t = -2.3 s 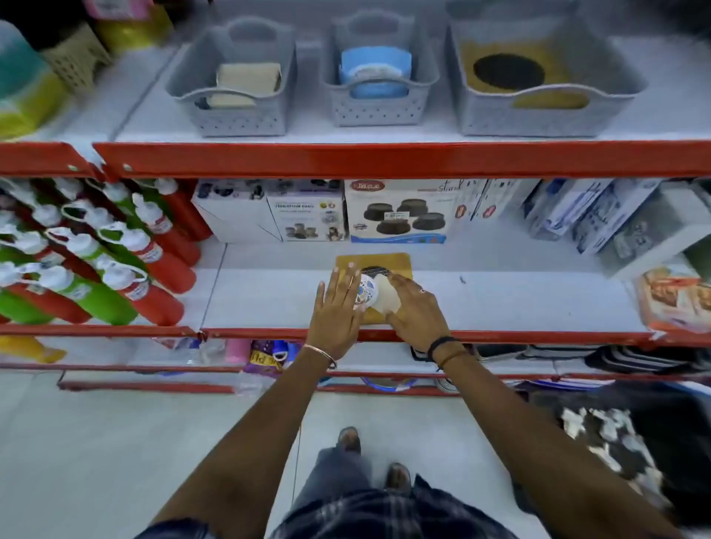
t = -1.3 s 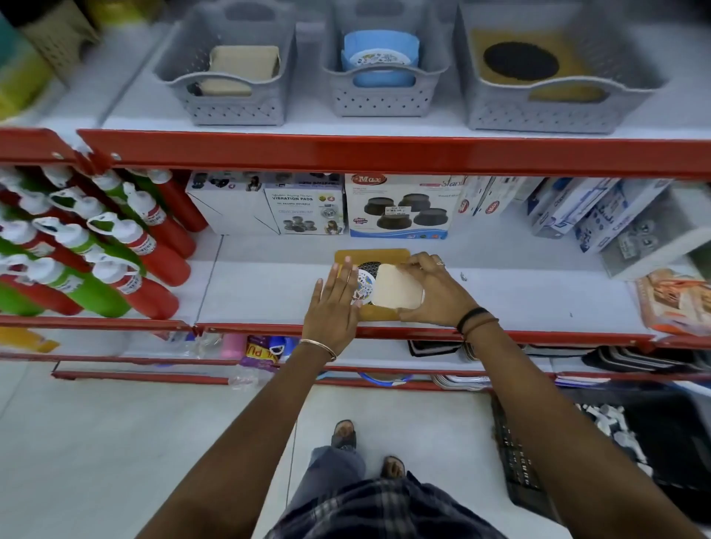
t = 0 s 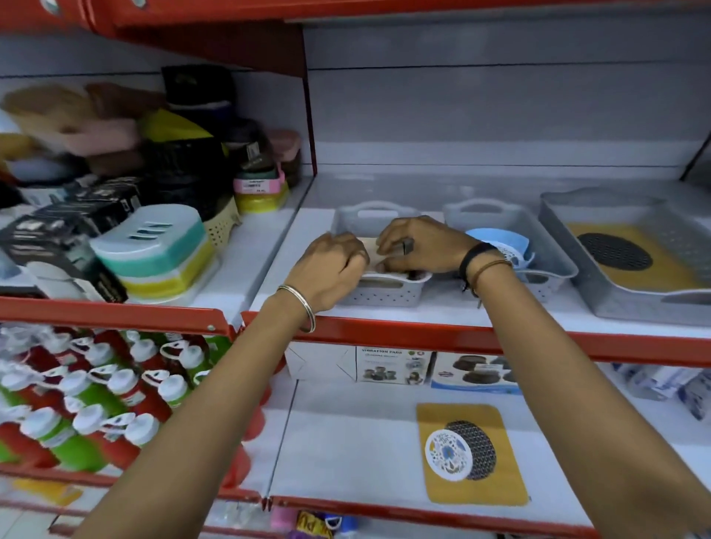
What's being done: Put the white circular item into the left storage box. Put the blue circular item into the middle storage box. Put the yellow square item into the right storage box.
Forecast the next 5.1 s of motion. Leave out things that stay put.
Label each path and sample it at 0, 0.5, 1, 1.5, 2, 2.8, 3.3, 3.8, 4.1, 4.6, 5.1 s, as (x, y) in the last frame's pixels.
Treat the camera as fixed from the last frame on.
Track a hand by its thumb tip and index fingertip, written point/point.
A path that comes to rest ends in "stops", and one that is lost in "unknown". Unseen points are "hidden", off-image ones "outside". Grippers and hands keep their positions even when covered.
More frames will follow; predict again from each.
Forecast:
white patterned round disc: (449, 455) (449, 455) (447, 451) (443, 456) (496, 444) (522, 226) (487, 248) (496, 253) stops
yellow square mat with black mesh circle: (471, 451) (471, 451) (471, 451) (471, 451) (471, 451) (471, 451) (471, 451) (471, 451) (471, 451) (471, 456) (492, 464)
left hand: (360, 251)/(360, 264) (401, 314)/(415, 286) (440, 472)/(434, 438) (431, 475)/(418, 438) (488, 498)/(458, 437) (526, 249)/(496, 205) (514, 249)/(485, 259) (561, 334)/(560, 314) (508, 448)/(495, 429) (449, 481)/(421, 465) (451, 499)/(445, 506)
right hand: (381, 263)/(380, 254) (447, 311)/(442, 292) (459, 471)/(458, 450) (440, 479)/(454, 440) (521, 501)/(507, 447) (522, 254)/(523, 221) (505, 250)/(499, 257) (592, 309)/(579, 295) (538, 427)/(525, 413) (511, 480)/(521, 475) (555, 495)/(558, 484)

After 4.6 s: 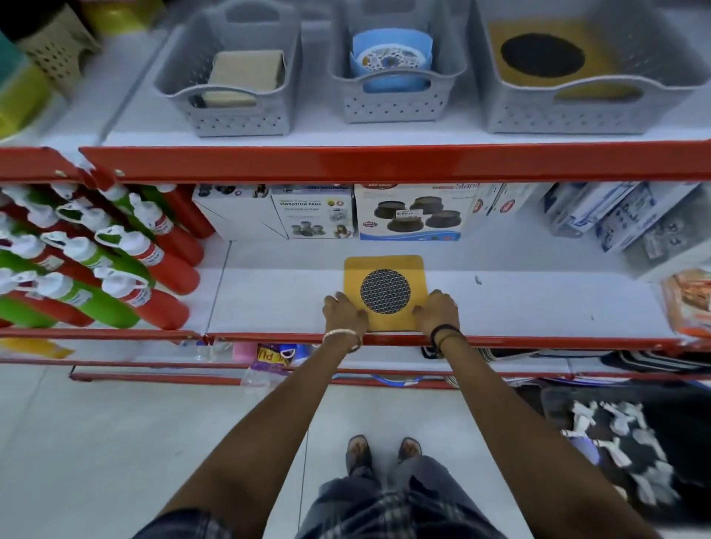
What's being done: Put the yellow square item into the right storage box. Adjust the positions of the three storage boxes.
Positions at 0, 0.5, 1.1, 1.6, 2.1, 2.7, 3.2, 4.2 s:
yellow square mat with black mesh circle: (386, 292) (387, 292) (526, 62) (576, 35) (539, 72) (545, 42) (553, 54) (553, 54)
left hand: (361, 312)/(341, 302) (348, 322)/(338, 326) (461, 89)/(442, 68) outside/(520, 40) (543, 97)/(544, 64) (578, 58)/(556, 67) (382, 81)/(392, 43) (329, 4)/(366, 11)
right hand: (416, 308)/(428, 304) (435, 311)/(440, 303) (647, 93)/(684, 46) outside/(677, 39) (576, 93)/(568, 69) (579, 69)/(568, 67) (426, 71)/(421, 19) (410, 21)/(398, 39)

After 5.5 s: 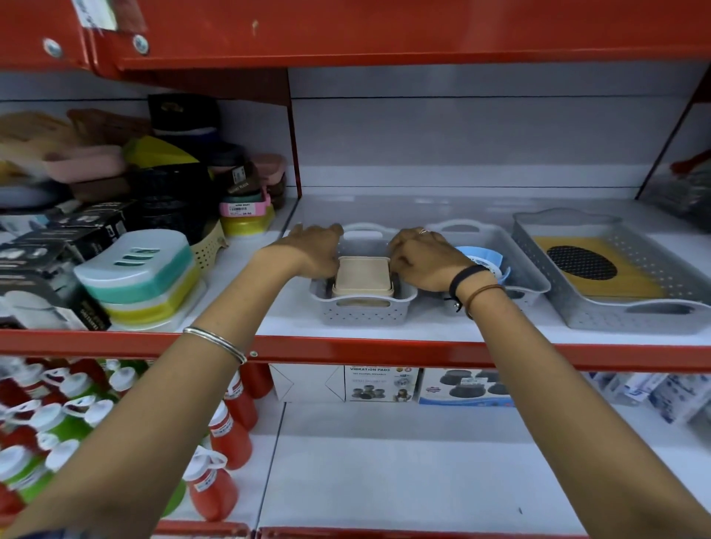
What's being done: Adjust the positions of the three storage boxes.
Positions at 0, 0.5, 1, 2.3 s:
small gray perforated basket: (363, 278) (370, 278) (374, 295) (399, 310)
small gray perforated basket: (487, 264) (481, 270) (499, 292) (507, 291)
large gray perforated basket: (611, 272) (611, 272) (611, 272) (642, 281)
left hand: (329, 261)/(337, 237) (375, 296)/(373, 308) (366, 315)/(368, 328) (554, 330)/(525, 328)
right hand: (397, 258)/(396, 261) (462, 287)/(477, 309) (479, 325)/(498, 339) (686, 329)/(664, 326)

